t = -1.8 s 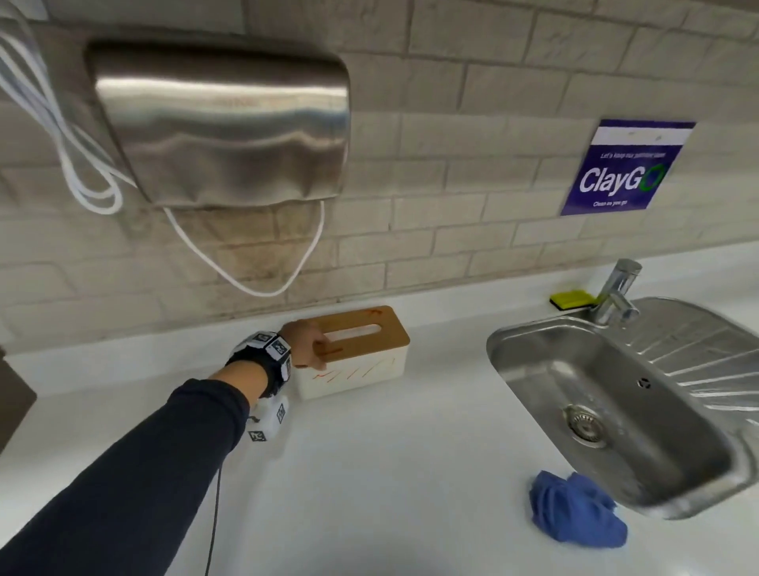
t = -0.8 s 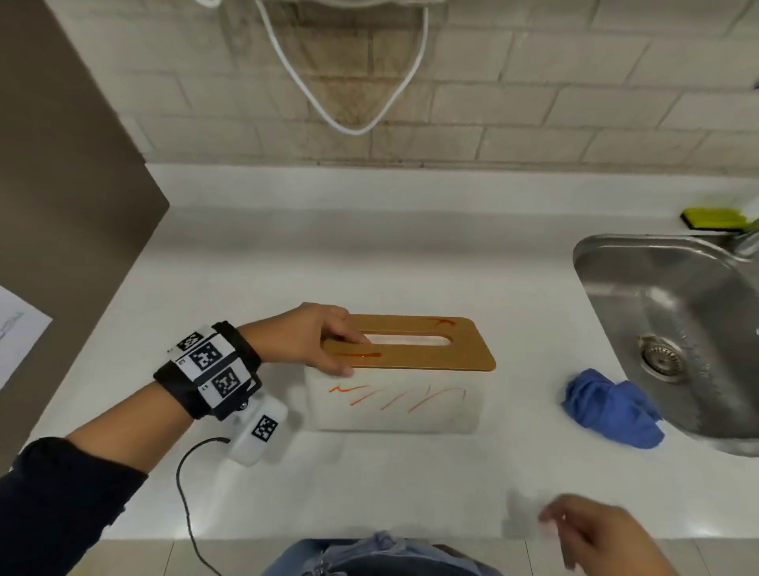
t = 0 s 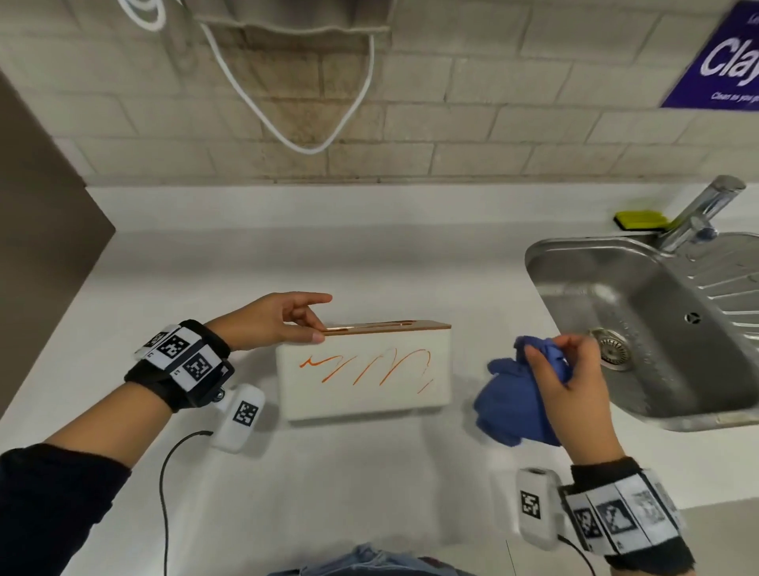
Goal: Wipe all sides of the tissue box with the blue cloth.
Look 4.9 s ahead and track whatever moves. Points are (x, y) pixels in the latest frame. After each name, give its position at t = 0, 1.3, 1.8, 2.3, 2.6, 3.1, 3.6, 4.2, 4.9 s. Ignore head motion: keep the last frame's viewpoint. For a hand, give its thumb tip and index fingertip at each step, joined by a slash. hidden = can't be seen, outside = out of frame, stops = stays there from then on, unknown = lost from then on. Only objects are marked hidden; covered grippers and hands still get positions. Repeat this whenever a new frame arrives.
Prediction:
white tissue box with wooden lid: (365, 371) (370, 367) (368, 370) (371, 379) (372, 378) (355, 376) (333, 354) (346, 345) (335, 334)
blue cloth: (518, 394) (348, 390) (369, 436) (405, 362) (370, 460) (503, 387) (507, 374) (426, 328) (329, 383)
left hand: (326, 345)/(336, 300) (331, 345)/(328, 307) (336, 355)/(318, 302) (340, 383)/(327, 306) (326, 396)/(312, 303) (290, 396)/(338, 325) (407, 430)/(381, 360) (309, 308)/(325, 312) (280, 296)/(316, 308)
right hand: (528, 350)/(548, 344) (334, 412)/(326, 373) (361, 436)/(355, 417) (398, 369)/(407, 340) (361, 447)/(351, 427) (545, 363)/(519, 350) (536, 364)/(516, 342) (405, 330)/(439, 279) (326, 399)/(310, 372)

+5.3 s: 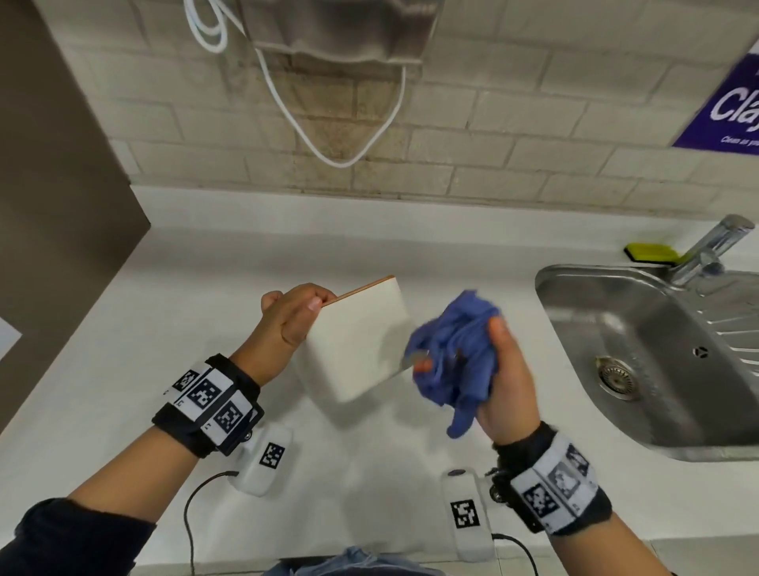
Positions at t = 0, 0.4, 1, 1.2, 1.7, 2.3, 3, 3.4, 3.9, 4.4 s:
white tissue box with wooden lid: (356, 340) (351, 345) (366, 369) (342, 362) (306, 343) (346, 360) (357, 353) (352, 357) (359, 358) (343, 375)
blue cloth: (457, 356) (410, 321) (518, 371) (502, 371) (432, 389) (382, 360) (344, 409) (359, 344) (410, 405) (411, 327)
left hand: (312, 295)/(340, 306) (314, 301)/(339, 311) (364, 434)/(371, 378) (319, 427)/(339, 384) (320, 423)/(293, 370) (311, 375)/(306, 350) (300, 373)/(309, 344) (299, 382)/(309, 347) (297, 381)/(309, 347) (280, 391)/(299, 355)
right hand: (480, 309)/(434, 331) (422, 310)/(413, 286) (539, 347)/(528, 332) (503, 369)/(504, 345) (437, 375)/(427, 381) (373, 382)/(393, 330) (352, 435)/(322, 421) (368, 344)/(357, 323) (423, 397)/(409, 385) (403, 336)/(407, 305)

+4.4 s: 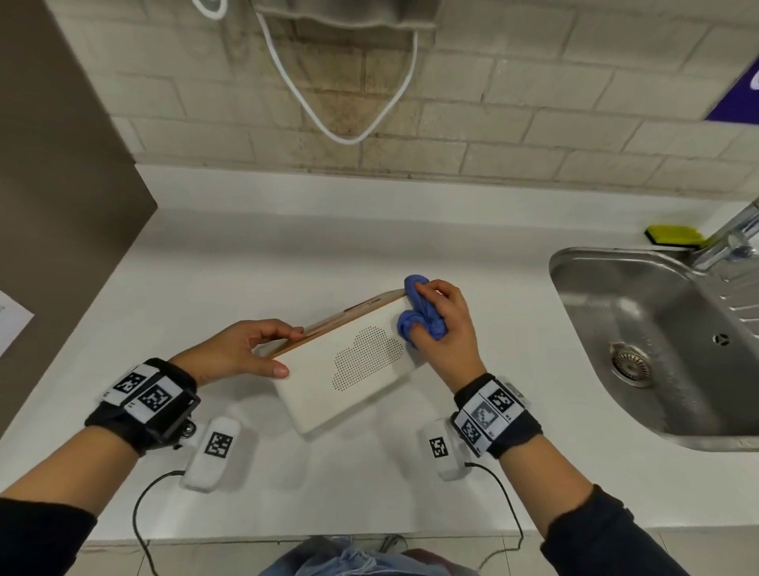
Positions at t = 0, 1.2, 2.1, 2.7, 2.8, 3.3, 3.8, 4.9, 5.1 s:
white tissue box with wooden lid: (350, 360) (337, 353) (342, 348) (325, 333) (326, 334) (320, 328) (354, 328) (317, 333) (322, 333)
blue cloth: (420, 311) (405, 324) (351, 396) (481, 353) (470, 352) (479, 378) (459, 310) (339, 385) (416, 341)
left hand: (287, 375)/(306, 339) (283, 375)/(302, 336) (279, 373)/(298, 333) (260, 364)/(292, 315) (318, 381)/(329, 312) (408, 364)/(367, 327) (323, 303)/(321, 304) (259, 289)/(285, 299) (267, 293)/(289, 305)
right hand: (412, 320)/(416, 288) (413, 319)/(411, 311) (359, 401)/(348, 400) (502, 347)/(473, 333) (494, 358)/(462, 333) (491, 345)/(482, 368) (441, 318)/(490, 279) (344, 386)/(328, 389) (424, 337)/(406, 341)

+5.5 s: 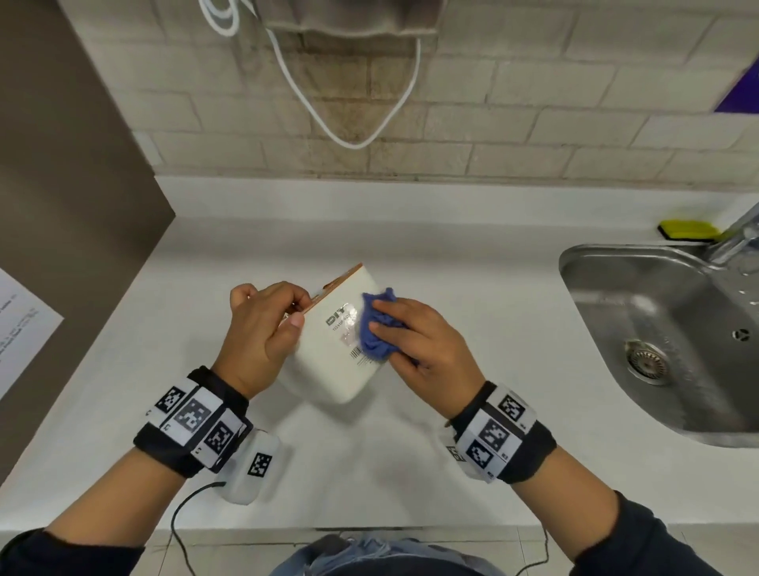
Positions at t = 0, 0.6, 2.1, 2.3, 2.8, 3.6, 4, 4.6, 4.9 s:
white tissue box with wooden lid: (333, 337) (340, 319) (337, 312) (329, 310) (335, 318) (397, 340) (392, 347) (405, 342) (405, 341)
blue cloth: (378, 324) (402, 397) (332, 327) (380, 314) (412, 374) (531, 336) (442, 373) (374, 379) (373, 388)
left hand: (300, 302)/(309, 311) (351, 306)/(336, 306) (290, 297)/(305, 298) (288, 288)/(299, 297) (365, 329)/(346, 318) (376, 368)/(364, 279) (341, 400)/(321, 291) (359, 402)/(326, 291) (357, 401)/(322, 293)
right hand: (385, 334)/(373, 322) (406, 382)/(395, 387) (369, 340)/(336, 313) (408, 323)/(380, 309) (436, 354)/(416, 361) (510, 334)/(526, 309) (434, 367)/(445, 321) (376, 383)/(373, 332) (376, 373)/(365, 365)

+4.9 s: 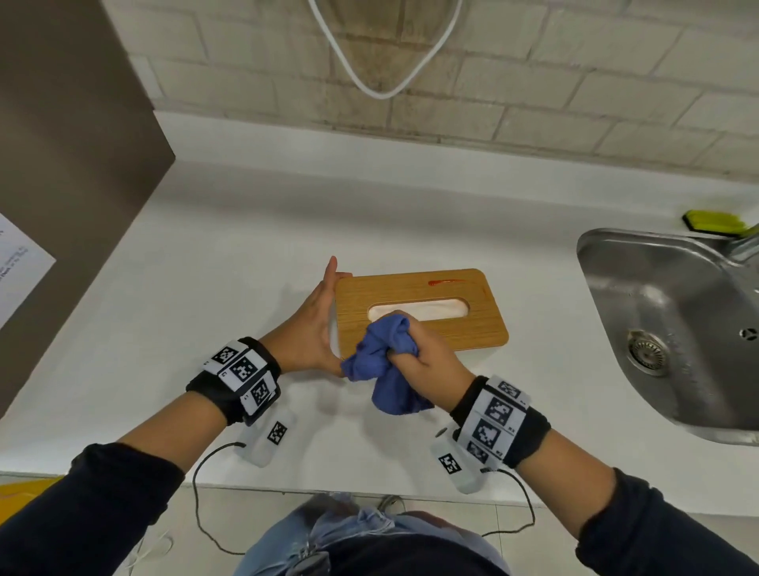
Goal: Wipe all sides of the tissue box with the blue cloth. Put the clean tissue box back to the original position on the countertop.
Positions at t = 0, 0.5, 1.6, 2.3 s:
white tissue box with wooden lid: (419, 315) (420, 319) (387, 321) (388, 324)
blue cloth: (385, 361) (375, 331) (396, 282) (450, 317)
left hand: (364, 371)/(334, 257) (367, 370)/(338, 253) (344, 362)/(334, 247) (344, 363)/(333, 247)
right hand: (390, 346)/(379, 336) (373, 326)/(368, 302) (412, 285)/(384, 286) (477, 310)/(449, 302)

